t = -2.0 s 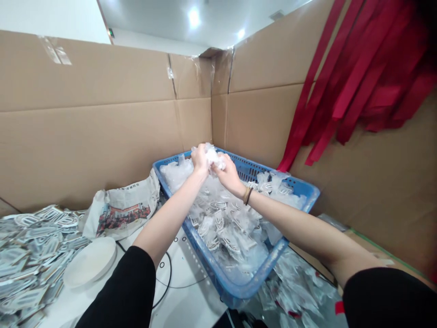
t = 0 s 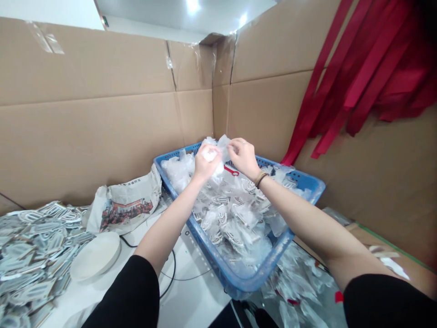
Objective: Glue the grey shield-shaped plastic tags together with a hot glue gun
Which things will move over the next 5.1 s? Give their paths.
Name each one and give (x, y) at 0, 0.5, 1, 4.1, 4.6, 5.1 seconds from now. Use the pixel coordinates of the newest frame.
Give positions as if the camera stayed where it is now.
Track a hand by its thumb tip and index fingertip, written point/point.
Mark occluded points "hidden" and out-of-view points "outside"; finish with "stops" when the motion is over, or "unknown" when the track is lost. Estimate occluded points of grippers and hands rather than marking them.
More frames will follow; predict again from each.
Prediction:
left hand: (219, 153)/(217, 152) (210, 151)/(205, 145) unknown
right hand: (228, 147)/(225, 150) (225, 157)/(218, 149) (223, 152)/(222, 156) (215, 167)/(220, 166) (222, 164)/(231, 166) (210, 179)/(209, 157)

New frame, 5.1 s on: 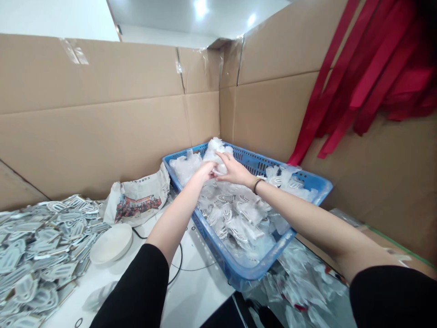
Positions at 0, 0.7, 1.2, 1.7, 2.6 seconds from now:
small plastic bag of white pieces: (221, 164) (228, 161) (224, 154) stops
clear bag of grey shield tags: hidden hidden (209, 182) (219, 176) (220, 176)
right hand: (216, 177)/(216, 156) (227, 161)/(228, 158) (218, 178)/(216, 168) (234, 177)/(229, 178) (222, 168)/(218, 167)

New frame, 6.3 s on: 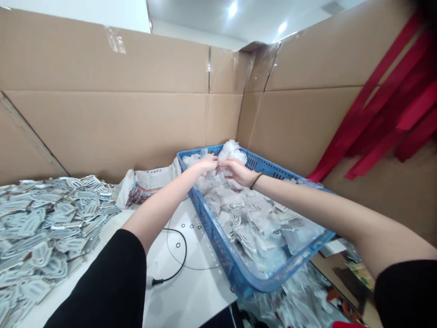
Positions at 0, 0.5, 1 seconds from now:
clear bag of grey shield tags: (215, 176) (174, 172) (176, 186)
left hand: (222, 165)/(224, 166) (183, 156)/(178, 158) (182, 178)/(178, 176)
right hand: (220, 166)/(222, 165) (183, 154)/(182, 144) (280, 254)/(247, 207)

